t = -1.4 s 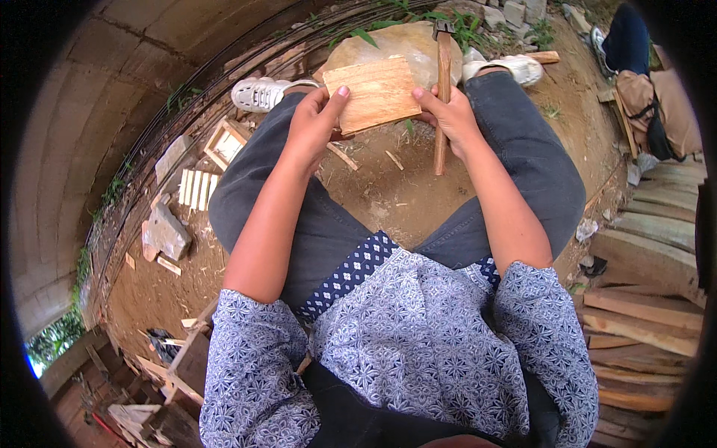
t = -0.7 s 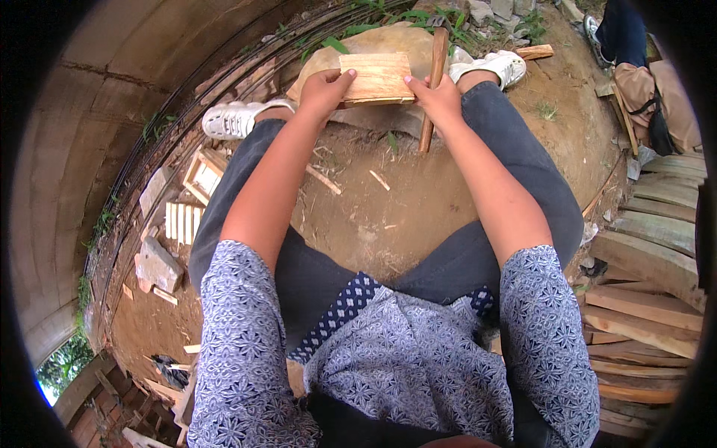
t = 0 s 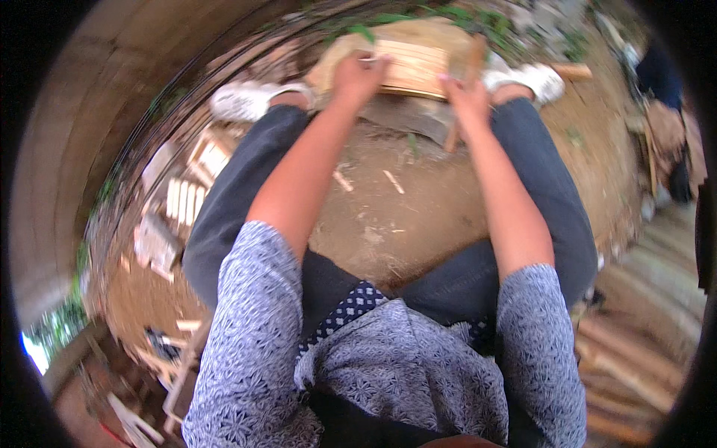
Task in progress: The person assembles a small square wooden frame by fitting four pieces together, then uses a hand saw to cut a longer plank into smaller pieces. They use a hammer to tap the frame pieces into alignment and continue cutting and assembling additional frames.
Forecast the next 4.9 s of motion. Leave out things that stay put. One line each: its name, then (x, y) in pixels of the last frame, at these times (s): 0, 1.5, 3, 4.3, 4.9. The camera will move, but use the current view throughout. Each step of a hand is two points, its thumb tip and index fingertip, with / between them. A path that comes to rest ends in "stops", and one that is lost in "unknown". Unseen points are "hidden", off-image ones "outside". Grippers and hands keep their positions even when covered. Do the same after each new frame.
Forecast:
small wooden box frame with flat panel: (410, 68) (414, 74) (414, 74) (446, 58) (445, 54)
claw hammer with wooden handle: (466, 87) (568, 157) (533, 166) (493, 67) (498, 82)
small metal nail: hidden hidden (366, 68) (426, 72) (376, 73)
left hand: (393, 58)/(370, 58) (224, 161)/(220, 167) (371, 71)/(365, 68) (430, 72)/(425, 72) (374, 74)/(370, 69)
right hand: (444, 76)/(459, 85) (562, 145)/(554, 155) (532, 146)/(524, 158) (471, 56)/(480, 63) (474, 71)/(486, 81)

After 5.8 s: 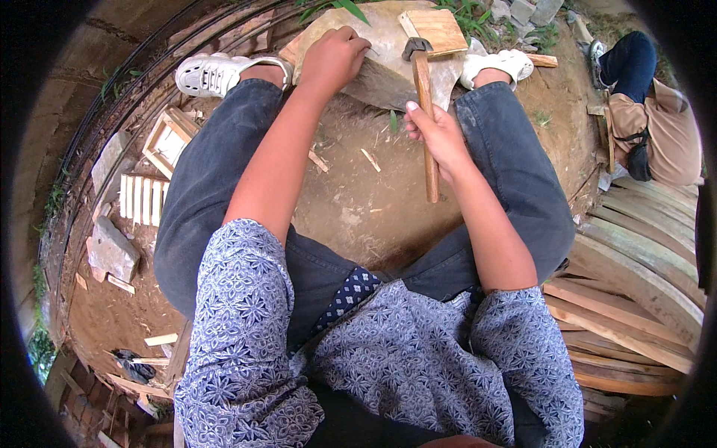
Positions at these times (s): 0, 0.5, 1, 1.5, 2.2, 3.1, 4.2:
claw hammer with wooden handle: (426, 112) (418, 115) (409, 102) (405, 98) (403, 108) (407, 100) (410, 110)
left hand: (364, 50)/(366, 45) (357, 58)/(360, 49) (359, 58)/(362, 50) (359, 58)/(360, 51) (360, 57)/(360, 49) (360, 58)/(361, 49) (337, 124)/(339, 117)
right hand: (407, 105)/(407, 116) (399, 110)/(400, 121) (397, 101)/(388, 112) (397, 94)/(389, 109) (396, 99)/(389, 110) (397, 92)/(389, 100) (404, 102)/(394, 112)

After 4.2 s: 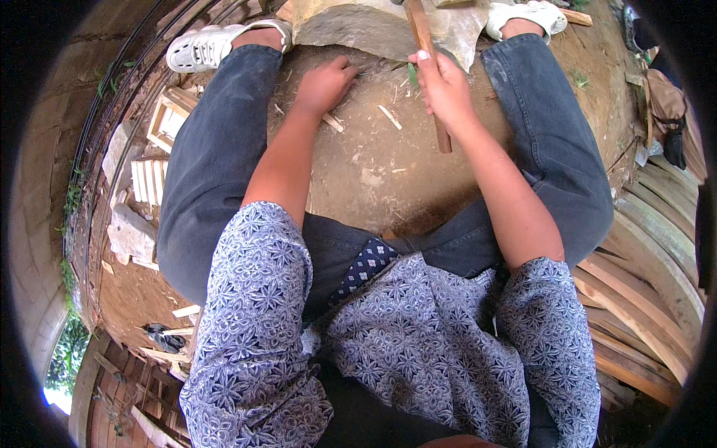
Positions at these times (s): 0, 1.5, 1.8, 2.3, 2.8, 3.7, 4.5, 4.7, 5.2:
claw hammer with wooden handle: (429, 63) (434, 51) (429, 56) (432, 47) (431, 55) (426, 61) (436, 41) (429, 51) (425, 55)
left hand: (350, 80)/(352, 73) (368, 8)/outside (371, 8)/outside stops
right hand: (421, 54)/(411, 65) (428, 45)/(416, 54) (419, 47)/(413, 55) (423, 40)/(414, 46) (420, 50)/(418, 59) (412, 53)/(418, 67) (420, 32)/(420, 45) (414, 42)/(419, 55) (413, 39)/(421, 58)

